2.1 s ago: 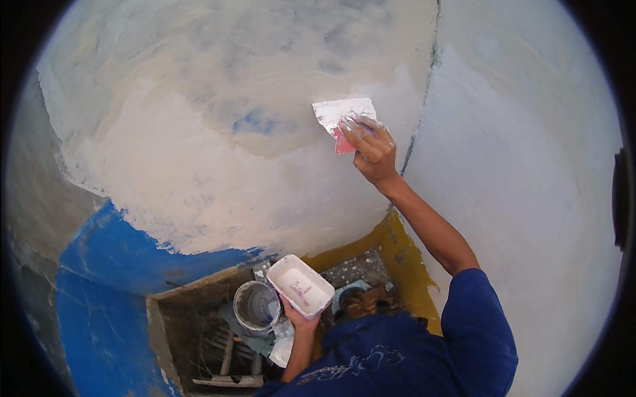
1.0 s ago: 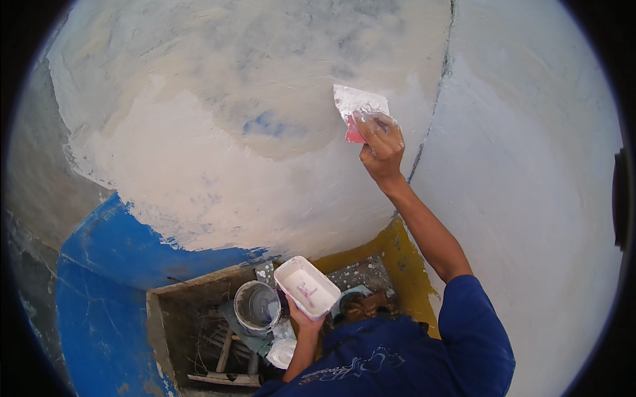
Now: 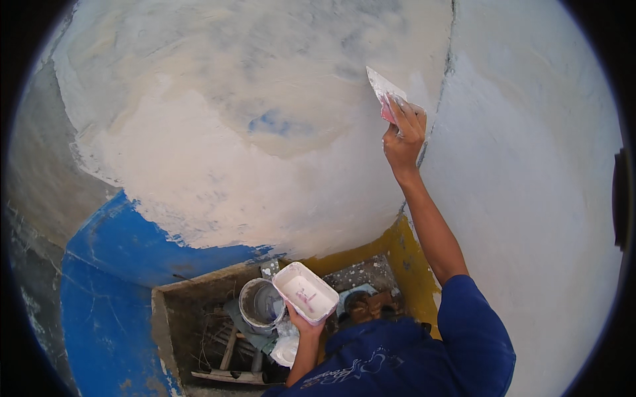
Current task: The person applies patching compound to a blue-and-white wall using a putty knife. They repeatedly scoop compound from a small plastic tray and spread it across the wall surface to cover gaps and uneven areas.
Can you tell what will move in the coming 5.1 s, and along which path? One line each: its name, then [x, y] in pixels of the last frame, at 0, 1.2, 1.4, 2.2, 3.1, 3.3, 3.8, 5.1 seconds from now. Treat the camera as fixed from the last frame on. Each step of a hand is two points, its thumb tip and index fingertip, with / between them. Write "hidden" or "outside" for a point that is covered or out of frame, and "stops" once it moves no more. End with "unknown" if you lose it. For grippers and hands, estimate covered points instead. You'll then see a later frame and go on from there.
red putty knife coated in white compound: [388, 94] [352, 142] [335, 182] [408, 96] [368, 156] [387, 104] [373, 133] [370, 145]
right hand: [394, 124]/[387, 96] [365, 167]/[348, 147] [353, 198]/[334, 185] [407, 122]/[402, 95] [377, 174]/[363, 157] [395, 137]/[383, 110] [379, 161]/[363, 143] [391, 164]/[378, 142]

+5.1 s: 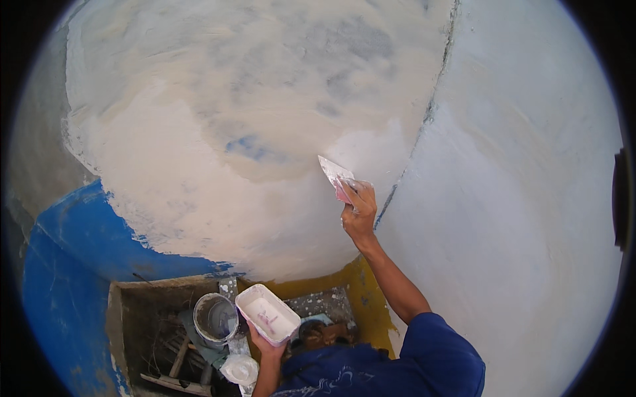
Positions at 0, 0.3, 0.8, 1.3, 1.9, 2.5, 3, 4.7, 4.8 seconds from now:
red putty knife coated in white compound: [338, 179] [411, 140] [307, 257] [272, 317] [271, 304] [267, 307] [270, 313] [259, 314] [260, 312]
left hand: [247, 322]/[262, 306] [247, 321]/[262, 306] [249, 320]/[260, 305] [235, 331]/[247, 310] [242, 324]/[250, 304] [243, 324]/[253, 303] [239, 326]/[246, 302] [253, 322]/[255, 307] [253, 321]/[255, 306]
right hand: [356, 198]/[346, 176] [408, 158]/[412, 139] [315, 261]/[310, 254] [282, 319]/[275, 304] [279, 311]/[275, 297] [278, 317]/[269, 297] [283, 323]/[268, 302] [268, 321]/[264, 312] [268, 320]/[264, 310]

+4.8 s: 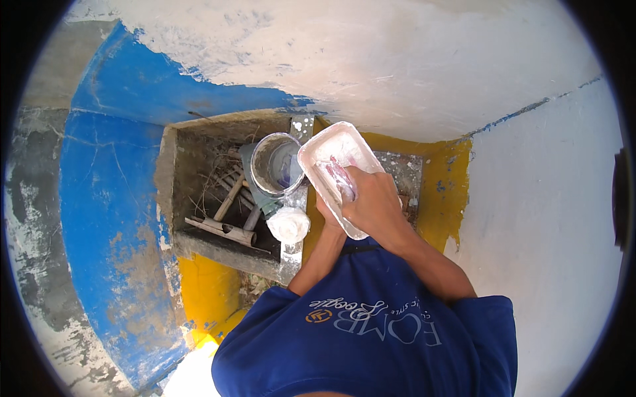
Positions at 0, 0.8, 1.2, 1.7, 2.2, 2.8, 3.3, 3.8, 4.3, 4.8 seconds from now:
red putty knife coated in white compound: [339, 178] [336, 178] [343, 182] [346, 172] [351, 170] [374, 159] [401, 164] [424, 164] [428, 159] [409, 121]
small rectangular plastic tray: [344, 177] [343, 173] [343, 171] [347, 168] [342, 173] [359, 175] [367, 171] [384, 166] [389, 166] [348, 184]
left hand: [323, 180]/[331, 160] [315, 179]/[329, 158] [313, 178]/[330, 154] [317, 172]/[337, 150] [314, 174]/[333, 150] [323, 170]/[355, 151] [332, 163]/[358, 149] [354, 150]/[384, 143] [357, 151]/[385, 144] [314, 184]/[336, 166]
right hand: [347, 192]/[345, 175] [345, 195]/[345, 178] [352, 194]/[352, 177] [353, 185]/[357, 175] [358, 178]/[360, 165] [382, 163]/[382, 152] [415, 163]/[409, 152] [438, 168]/[432, 159] [432, 163]/[428, 161] [422, 134]/[414, 128]

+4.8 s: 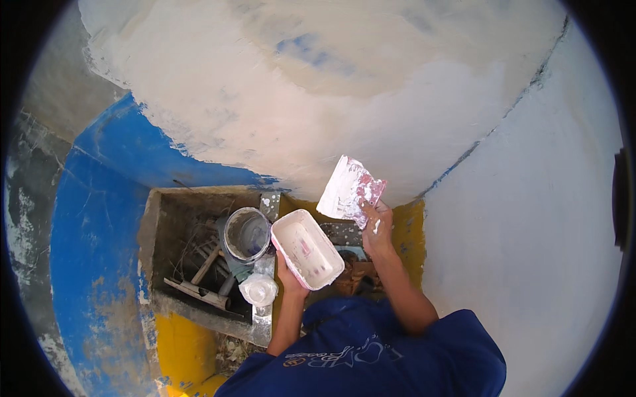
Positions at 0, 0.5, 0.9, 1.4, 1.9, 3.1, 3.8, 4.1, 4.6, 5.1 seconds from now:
red putty knife coated in white compound: [351, 192] [313, 118] [378, 144] [324, 145] [337, 166] [359, 173] [365, 144] [376, 112] [355, 125] [358, 141]
small rectangular plastic tray: [307, 249] [262, 242] [257, 239] [253, 246] [257, 241] [255, 250] [259, 251] stops
left hand: [278, 250]/[296, 235] [238, 243]/[256, 226] [232, 240]/[251, 224] [232, 248]/[247, 231] [234, 244]/[251, 227] [233, 253]/[249, 237] [236, 254]/[251, 238] [239, 254]/[255, 238] stops
right hand: [362, 201]/[356, 196] [300, 131]/[314, 111] [360, 159]/[371, 144] [324, 158]/[326, 144] [336, 178]/[342, 169] [363, 177]/[363, 174] [370, 140]/[367, 143] [379, 115]/[373, 118] [359, 122]/[356, 122] [363, 136]/[361, 136]

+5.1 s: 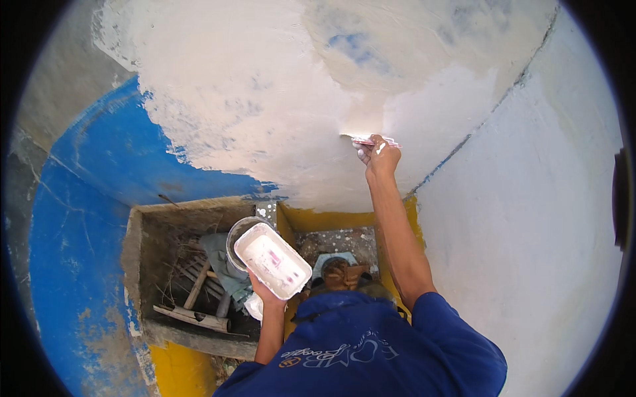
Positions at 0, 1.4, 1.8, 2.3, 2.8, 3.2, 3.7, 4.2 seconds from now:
red putty knife coated in white compound: [368, 140] [396, 144] [370, 130] [368, 128] [384, 120] [380, 113] [377, 105] [382, 105]
right hand: [373, 135]/[370, 136] [397, 152]/[398, 143] [375, 158]/[362, 140] [370, 159]/[352, 142] [386, 152]/[370, 132] [383, 143]/[365, 125] [381, 136]/[363, 117] [382, 138]/[364, 118]

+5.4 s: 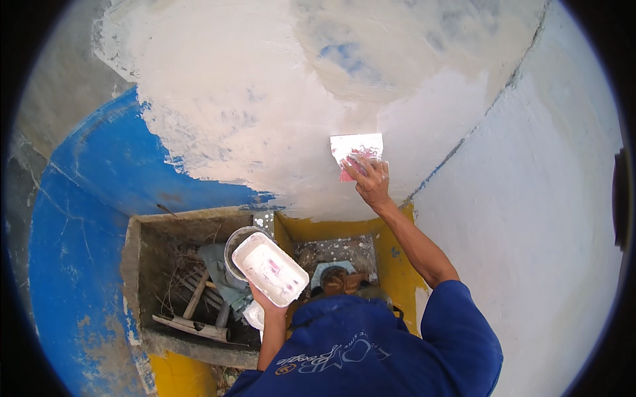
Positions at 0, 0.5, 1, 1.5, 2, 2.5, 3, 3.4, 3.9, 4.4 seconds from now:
red putty knife coated in white compound: [356, 154] [356, 160] [353, 186] [347, 149] [389, 129] [370, 137] [372, 147] [331, 162] [350, 170] [355, 170]
right hand: [362, 170]/[344, 157] [361, 181]/[343, 165] [356, 198]/[357, 193] [352, 150]/[350, 148] [390, 138]/[388, 134] [381, 143]/[375, 140] [356, 159]/[373, 145] [328, 178]/[331, 157] [356, 192]/[345, 171] [358, 189]/[347, 172]

